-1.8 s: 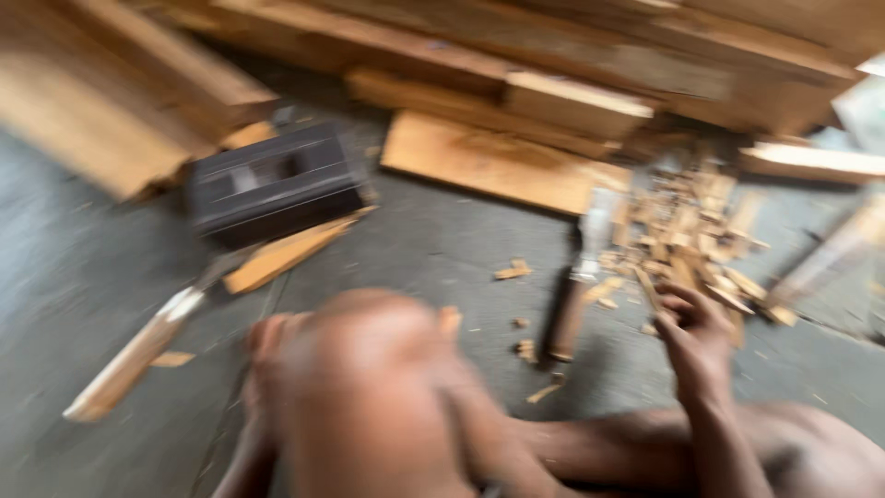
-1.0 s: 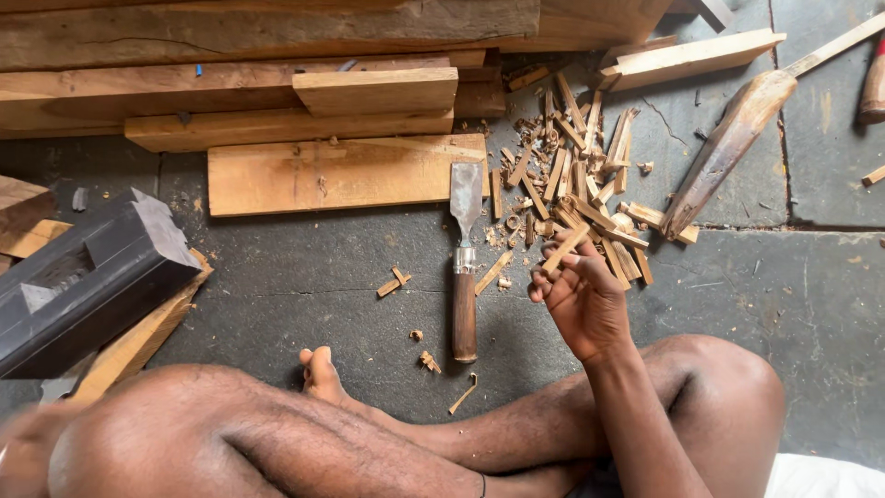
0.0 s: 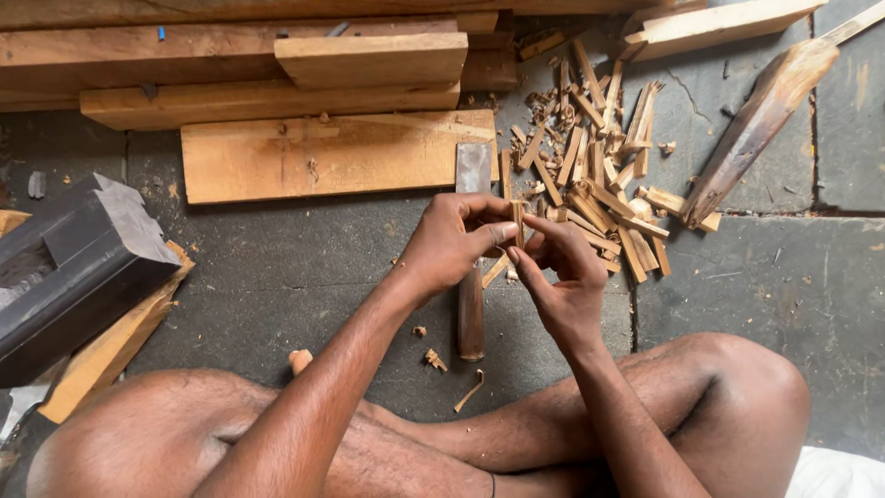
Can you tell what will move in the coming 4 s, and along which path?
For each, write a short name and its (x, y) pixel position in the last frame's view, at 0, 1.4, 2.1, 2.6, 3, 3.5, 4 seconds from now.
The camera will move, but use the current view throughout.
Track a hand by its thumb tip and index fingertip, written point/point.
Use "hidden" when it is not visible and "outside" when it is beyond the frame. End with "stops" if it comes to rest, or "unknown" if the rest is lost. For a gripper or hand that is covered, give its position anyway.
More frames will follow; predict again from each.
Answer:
wide chisel with dark wooden handle: (472, 255) (485, 245) (508, 244) (500, 257) (481, 264) (469, 264) (467, 264)
small thin wooden stick: (519, 225) (409, 153) (415, 116) (421, 135) (422, 136) (428, 130) (435, 130)
left hand: (510, 229)/(517, 216) (409, 136)/(405, 129) (430, 126)/(402, 126) (424, 133)/(413, 131) (417, 133)/(414, 132) (425, 133)/(402, 125) (465, 201)/(384, 111)
right hand: (514, 255)/(527, 220) (476, 295)/(495, 251) (507, 303)/(524, 251) (490, 310)/(514, 261) (473, 315)/(502, 248) (456, 310)/(482, 251) (464, 303)/(485, 249)

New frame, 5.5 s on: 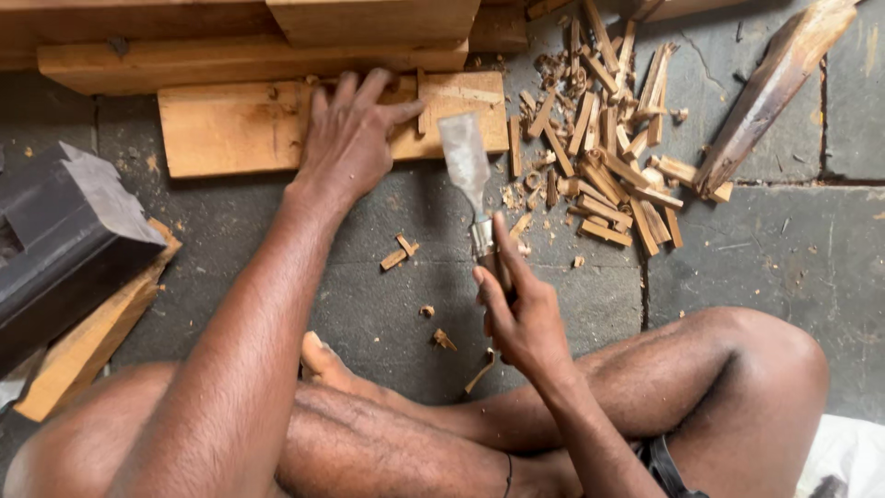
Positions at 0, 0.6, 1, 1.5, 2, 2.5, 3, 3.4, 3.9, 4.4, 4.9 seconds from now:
wide chisel with dark wooden handle: (484, 235) (443, 242) (442, 222) (436, 174) (480, 231) (450, 210) (436, 174) (489, 204) (482, 232) (470, 238) (460, 224)
left hand: (378, 132)/(416, 105) (446, 187)/(414, 106) (451, 155)/(353, 60) (439, 107)/(345, 47) (384, 123)/(423, 86) (445, 153)/(400, 73) (438, 106)/(366, 81) (411, 116)/(386, 93) (422, 102)/(411, 111) (431, 101)/(391, 103) (459, 154)/(365, 82)
right hand: (476, 275)/(502, 213) (437, 277)/(466, 220) (434, 257)/(463, 202) (422, 192)/(451, 138) (471, 265)/(500, 208) (445, 241)/(468, 184) (429, 199)/(453, 146) (484, 235)/(508, 187) (474, 267)/(495, 211) (464, 270)/(480, 212) (455, 249)/(469, 194)

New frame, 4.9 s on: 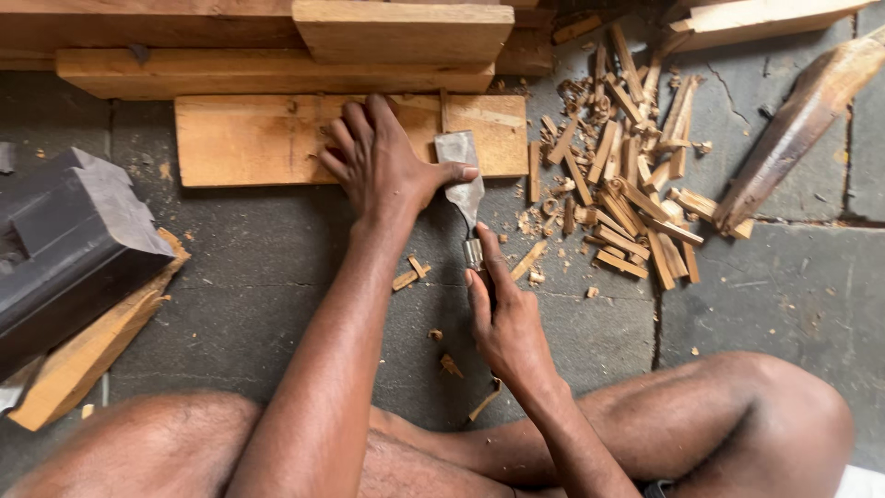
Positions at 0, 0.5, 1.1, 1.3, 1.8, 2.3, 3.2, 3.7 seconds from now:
wide chisel with dark wooden handle: (473, 249) (453, 208) (500, 241) (496, 267) (487, 266) (480, 243) (526, 251) (513, 260)
small thin wooden stick: (445, 116) (445, 116) (445, 116) (444, 124) (454, 122) (435, 133) (435, 133) (480, 127)
left hand: (471, 174)/(378, 96) (461, 123)/(382, 111) (387, 153)/(428, 114) (403, 152)/(442, 124) (437, 161)/(442, 126) (476, 177)/(422, 101) (455, 130)/(412, 104) (442, 124)/(437, 125)
right hand: (467, 275)/(484, 219) (454, 235)/(473, 188) (499, 275)/(518, 221) (491, 295)/(509, 237) (481, 294)/(499, 235) (476, 279)/(496, 224) (522, 277)/(548, 228) (506, 299)/(528, 242)

